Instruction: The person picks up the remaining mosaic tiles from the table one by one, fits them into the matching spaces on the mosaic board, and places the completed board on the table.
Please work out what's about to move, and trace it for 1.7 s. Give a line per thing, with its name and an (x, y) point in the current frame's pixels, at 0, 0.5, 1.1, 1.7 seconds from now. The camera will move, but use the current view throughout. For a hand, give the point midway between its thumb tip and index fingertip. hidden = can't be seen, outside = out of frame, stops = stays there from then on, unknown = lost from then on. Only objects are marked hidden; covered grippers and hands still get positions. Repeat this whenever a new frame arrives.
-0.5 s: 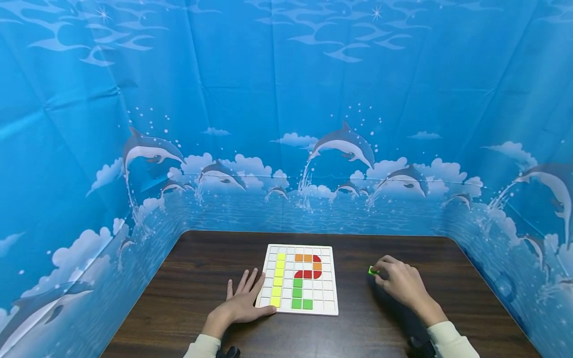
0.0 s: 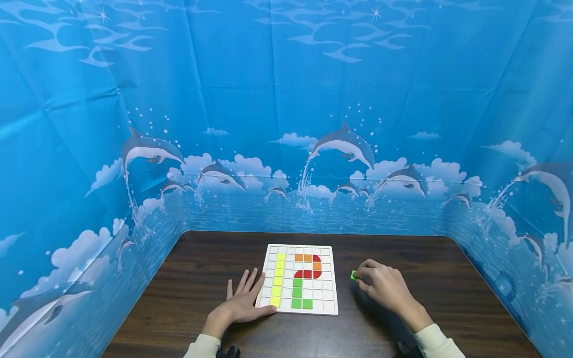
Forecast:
green square mosaic tile: (355, 275) (336, 285) (318, 303) (318, 304)
right hand: (349, 281) (329, 291) (314, 307) (312, 311)

